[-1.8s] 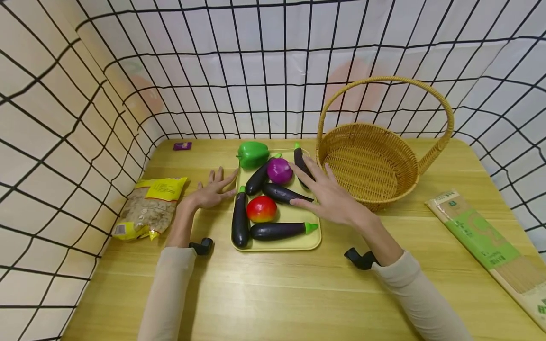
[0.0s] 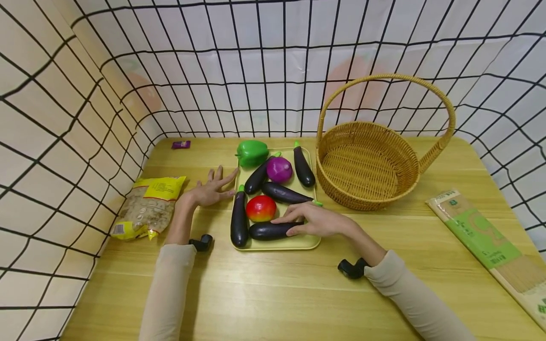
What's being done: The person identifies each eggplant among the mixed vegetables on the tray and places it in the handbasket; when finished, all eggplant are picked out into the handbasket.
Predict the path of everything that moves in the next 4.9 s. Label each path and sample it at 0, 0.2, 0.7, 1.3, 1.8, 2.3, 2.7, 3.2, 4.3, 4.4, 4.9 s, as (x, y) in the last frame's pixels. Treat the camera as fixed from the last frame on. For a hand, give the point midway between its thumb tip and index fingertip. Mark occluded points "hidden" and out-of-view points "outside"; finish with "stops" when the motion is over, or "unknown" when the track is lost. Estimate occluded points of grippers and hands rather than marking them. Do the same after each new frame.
dark purple eggplant: (278, 230) (278, 229) (290, 203) (344, 144) (358, 144) (358, 149) stops
right hand: (282, 229) (284, 227) (299, 202) (350, 143) (362, 140) (362, 146) (361, 148) (355, 135) (285, 192) stops

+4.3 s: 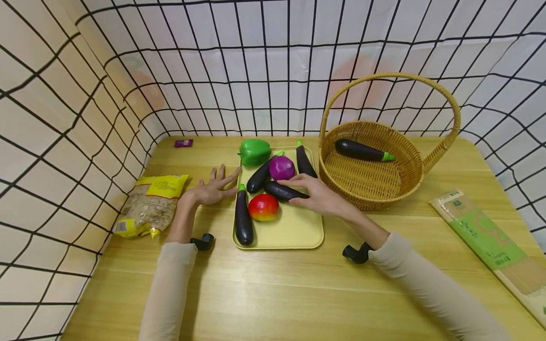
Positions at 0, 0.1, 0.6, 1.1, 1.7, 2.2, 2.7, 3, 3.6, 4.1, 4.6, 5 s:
dark purple eggplant: (288, 193) (288, 193) (289, 193) (292, 187) (334, 151) (361, 155) (360, 158) (361, 160) (364, 165) stops
right hand: (287, 191) (287, 191) (287, 192) (290, 184) (335, 148) (357, 151) (356, 154) (359, 155) (361, 153) (325, 147) (260, 214) (242, 223)

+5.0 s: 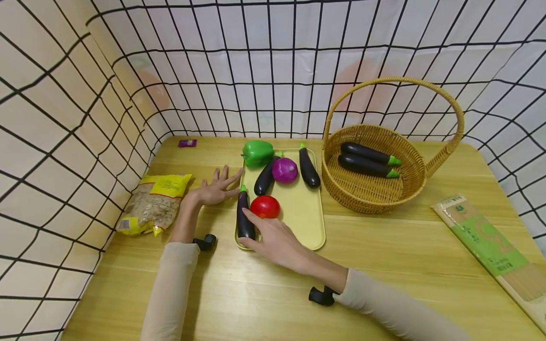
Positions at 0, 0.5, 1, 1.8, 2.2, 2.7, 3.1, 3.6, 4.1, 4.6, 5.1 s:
dark purple eggplant: (245, 219) (243, 219) (243, 218) (246, 211) (260, 193) (298, 166) (341, 157) (362, 165) (361, 172) stops
right hand: (245, 223) (242, 216) (243, 218) (250, 210) (266, 193) (310, 167) (349, 154) (372, 160) (369, 167) (376, 166) (376, 170)

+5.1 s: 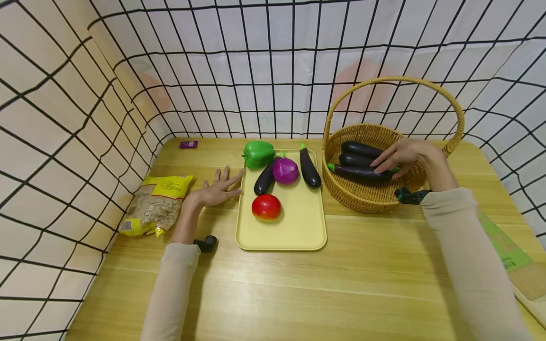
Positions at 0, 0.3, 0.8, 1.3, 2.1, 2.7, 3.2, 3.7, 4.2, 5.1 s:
dark purple eggplant: (308, 168) (308, 168) (308, 168) (308, 168) (308, 168) (298, 167) (297, 164) (299, 159) (323, 152) (360, 184)
right hand: (377, 169) (377, 169) (366, 155) (328, 157) (300, 165) (306, 168) (305, 166) (304, 157) (327, 152) (361, 168)

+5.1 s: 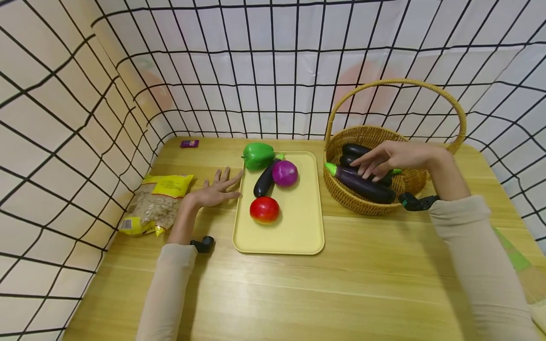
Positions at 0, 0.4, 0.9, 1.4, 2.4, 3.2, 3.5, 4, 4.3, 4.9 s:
dark purple eggplant: (265, 179) (265, 179) (265, 179) (265, 179) (265, 179) (265, 179) (264, 182) (266, 181) (264, 181) (266, 160)
right hand: (362, 170) (355, 179) (349, 178) (350, 180) (344, 167) (270, 180) (264, 186) (263, 190) (261, 190) (261, 164)

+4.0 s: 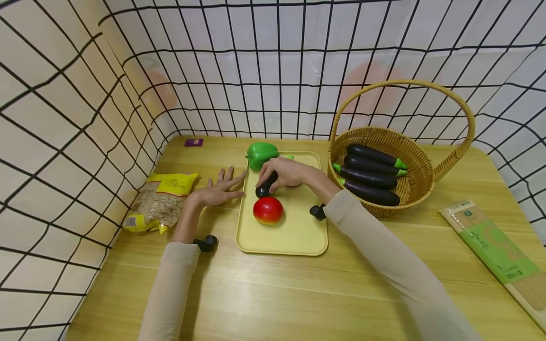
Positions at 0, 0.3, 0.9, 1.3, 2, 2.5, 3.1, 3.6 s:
dark purple eggplant: (270, 181) (268, 181) (270, 160) (303, 149) (363, 142) (368, 145) (371, 151) (373, 153)
right hand: (266, 190) (265, 190) (265, 164) (297, 153) (354, 141) (359, 141) (363, 145) (369, 147)

